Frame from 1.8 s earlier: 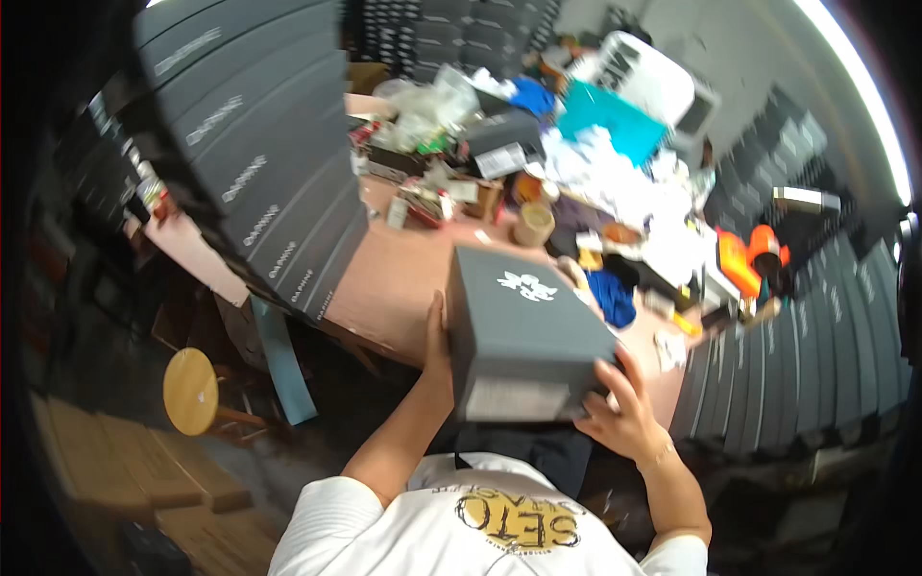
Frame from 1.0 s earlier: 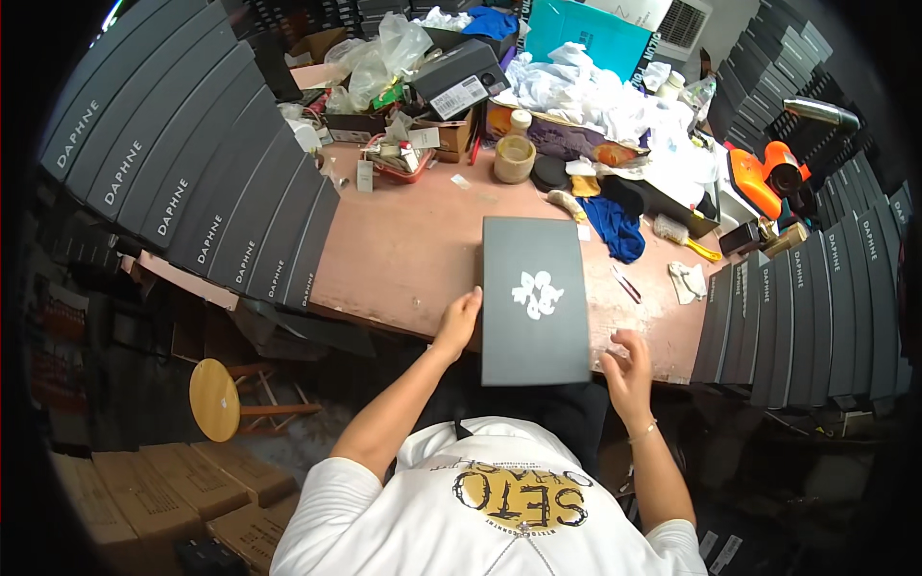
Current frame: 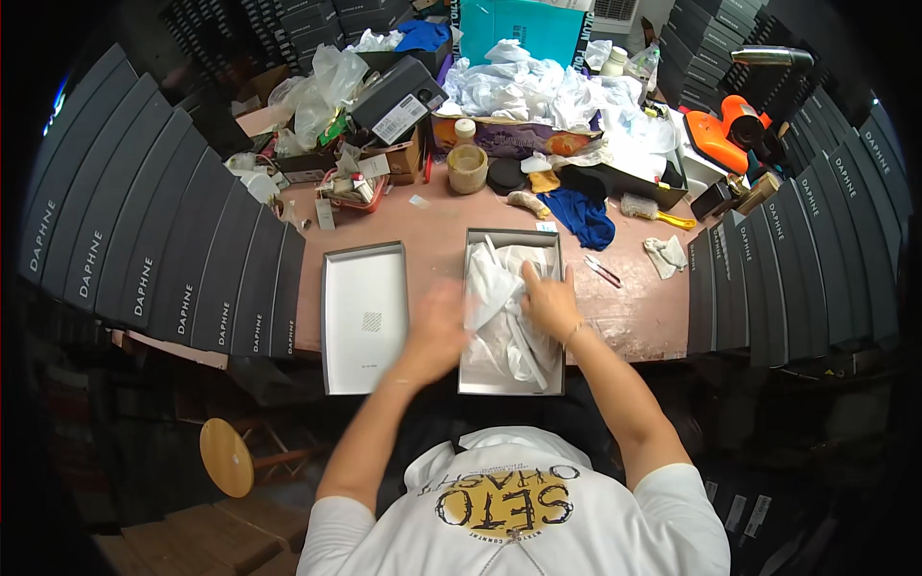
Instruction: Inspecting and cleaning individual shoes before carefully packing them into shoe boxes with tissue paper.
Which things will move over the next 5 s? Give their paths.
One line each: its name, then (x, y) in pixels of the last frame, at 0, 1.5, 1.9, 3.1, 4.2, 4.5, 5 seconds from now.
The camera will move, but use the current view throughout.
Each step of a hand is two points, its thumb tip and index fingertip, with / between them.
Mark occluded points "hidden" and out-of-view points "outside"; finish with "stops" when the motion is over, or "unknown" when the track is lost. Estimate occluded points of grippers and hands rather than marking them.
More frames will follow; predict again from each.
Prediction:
tan heeled loafer: hidden (458, 279) (443, 263) (438, 343) (419, 346) (431, 378) (485, 419)
white tissue shoe bag: (497, 295) (458, 279) (439, 304) (409, 285) stops
crumpled paper stuffing wad: hidden hidden hidden (435, 335) (526, 264) stops
left hand: (471, 333)/(471, 297) (392, 330)/(390, 301) (411, 333)/(411, 308) (391, 312)/(441, 300) (384, 382)/(409, 316) (410, 446)/(372, 328) (435, 501)/(426, 433)
right hand: (534, 303)/(527, 269) (469, 318)/(490, 293) (489, 405)/(495, 390) (496, 398)/(475, 372) (470, 333)/(428, 332) (456, 385)/(416, 352) (496, 469)/(443, 414)

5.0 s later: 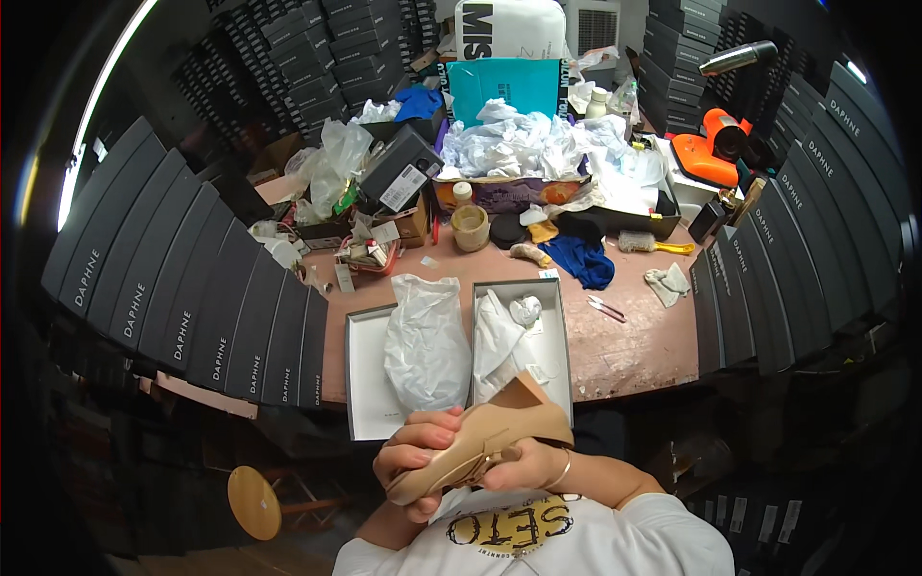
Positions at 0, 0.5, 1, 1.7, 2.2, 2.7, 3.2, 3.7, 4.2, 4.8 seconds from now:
tan heeled loafer: (478, 444) (533, 478) (494, 495) (337, 371) (437, 398) (404, 415) (411, 430) (423, 431) (422, 410) (361, 351)
crumpled paper stuffing wad: (526, 310) (526, 310) (526, 310) (526, 310) (523, 308) (467, 435) (466, 448) (461, 441) hidden hidden
left hand: (433, 512)/(424, 454) outside/(495, 569) outside (396, 441)/(411, 395) (444, 388)/(484, 384) (422, 408)/(459, 396) (424, 421)/(458, 407) (426, 421)/(456, 408) (425, 414)/(460, 397) (460, 374)/(425, 340)
right hand: (493, 489)/(447, 444) (598, 550)/(512, 555) (591, 561)/(508, 572) (472, 411)/(432, 416) (534, 308)/(522, 294) (475, 448)/(474, 418) (490, 459)/(471, 442) (473, 447)/(475, 437) (457, 413)/(446, 364) (511, 363)/(521, 370)

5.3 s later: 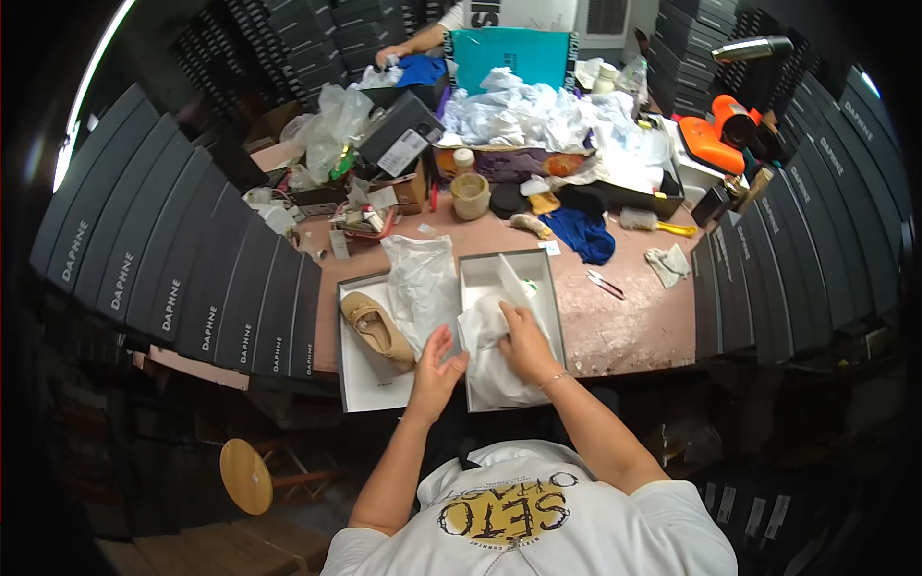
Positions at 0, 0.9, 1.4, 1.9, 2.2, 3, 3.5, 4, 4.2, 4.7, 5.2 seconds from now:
tan heeled loafer: hidden (404, 361) (423, 362) (462, 329) (586, 284) (486, 362) (465, 360) (425, 345) (402, 350) (449, 398) (512, 440)
white tissue shoe bag: (493, 350) (400, 350) (406, 364) (422, 319) (416, 285) (520, 303) stops
left hand: (466, 356)/(444, 327) (311, 349)/(340, 316) (340, 353)/(365, 321) (291, 300)/(320, 251) (298, 307)/(303, 291) (441, 339)/(476, 326) (429, 349)/(457, 332) (371, 353)/(413, 321) (364, 388)/(399, 330) (433, 414)/(463, 353) (495, 519)/(482, 499)
right hand: (505, 339)/(506, 304) (505, 341)/(505, 313) (480, 389)/(465, 365) (513, 354)/(499, 324) (626, 319)/(611, 294) (516, 354)/(492, 336) (479, 365)/(465, 344) (462, 363)/(448, 355) (466, 357)/(423, 351) (497, 377)/(422, 365) (563, 466)/(464, 461)

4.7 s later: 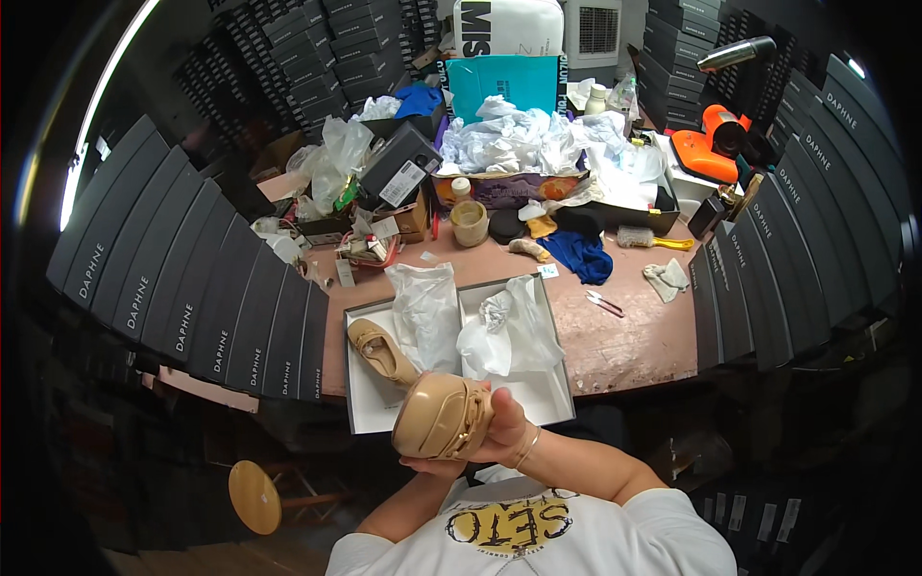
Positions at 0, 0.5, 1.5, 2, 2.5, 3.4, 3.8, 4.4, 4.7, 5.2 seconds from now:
tan heeled loafer: (444, 418) (503, 454) (418, 427) (460, 433) (456, 413) (458, 427) (468, 425) (454, 407) (420, 389) (402, 410)
crumpled paper stuffing wad: (494, 311) (494, 311) (481, 313) (482, 337) (483, 370) (452, 418) hidden hidden hidden hidden
left hand: (429, 432)/(458, 375) (488, 528)/(474, 509) (365, 383)/(402, 371) (414, 415)/(463, 405) (415, 389)/(458, 380) (463, 429)/(453, 408) (476, 443)/(449, 400) (455, 413)/(424, 387) (402, 395)/(417, 368) (400, 386)/(451, 369)
right hand: (487, 395)/(418, 387) (554, 478)/(459, 475) (483, 308)/(485, 295) (493, 344)/(486, 325) (488, 380)/(478, 358) (474, 429)/(459, 412) (470, 418)/(468, 353) (450, 393)/(446, 337) (465, 395)/(460, 329) (456, 491)/(434, 453)

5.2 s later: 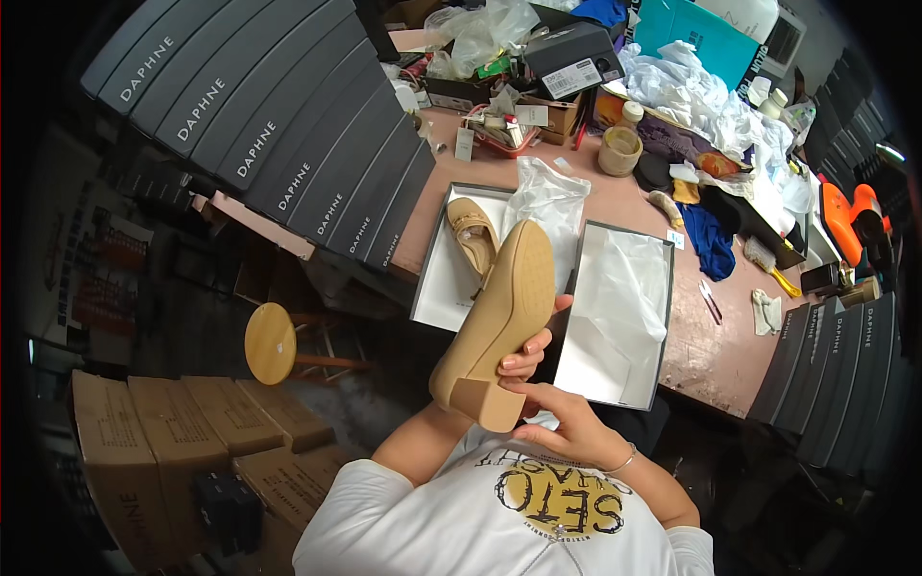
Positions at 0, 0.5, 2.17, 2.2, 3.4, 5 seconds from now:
tan heeled loafer: (473, 238) (473, 238) (633, 347) (633, 350) (747, 340) (739, 339)
tan heeled loafer: (497, 324) (511, 339) (521, 334) (530, 340) (542, 334) (612, 346)
white tissue shoe bag: (547, 204) (547, 204) (547, 204) (547, 204) (547, 204) (546, 249)
left hand: (508, 296)/(570, 302) (515, 319)/(551, 310) (527, 336)/(561, 332) (537, 345)/(571, 340) (547, 327)/(576, 333) (509, 239)/(530, 216)
right hand: (515, 438)/(510, 386) (539, 404)/(539, 368) (645, 360)/(620, 353) (642, 369)/(616, 362) (752, 365)/(760, 350) (652, 388)/(622, 319)

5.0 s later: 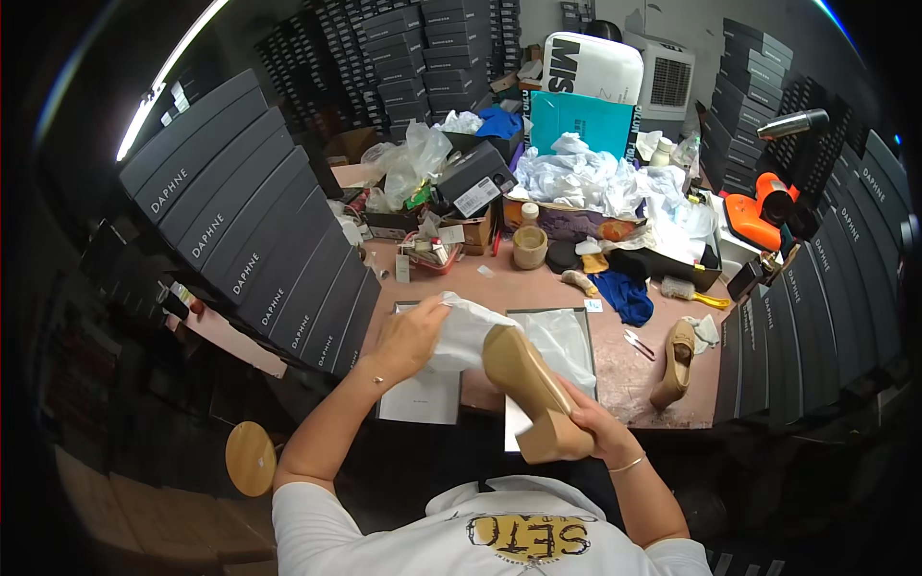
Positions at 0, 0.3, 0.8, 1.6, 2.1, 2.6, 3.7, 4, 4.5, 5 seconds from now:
tan heeled loafer: (533, 392) (517, 386) (522, 358) (515, 365) (511, 345) (499, 351) (620, 400) (615, 398) (600, 428) (559, 380)
white tissue shoe bag: (464, 331) (472, 317) (517, 350) (512, 362) (509, 338) (494, 345) (633, 395) (622, 392) (606, 426) (559, 381)
white tissue shoe bag: (559, 346) (559, 346) (559, 346) (559, 346) (559, 346) (559, 346) (559, 346) (559, 346) (559, 346) (499, 255)
left hand: (437, 330)/(450, 310) (457, 378)/(485, 341) (542, 454)/(554, 445) (424, 368)/(428, 354) (491, 416)/(499, 396) (449, 388)/(464, 371) (557, 471)/(579, 397) (553, 472)/(581, 408) (566, 454)/(589, 407) (474, 256)/(477, 249)
right hand: (572, 411)/(540, 372) (540, 375)/(513, 348) (520, 374)/(507, 360) (537, 377)/(529, 361) (533, 384)/(525, 364) (470, 391)/(472, 362) (644, 401)/(618, 383) (632, 399)/(606, 386) (611, 441)/(601, 413) (561, 407)/(570, 385)

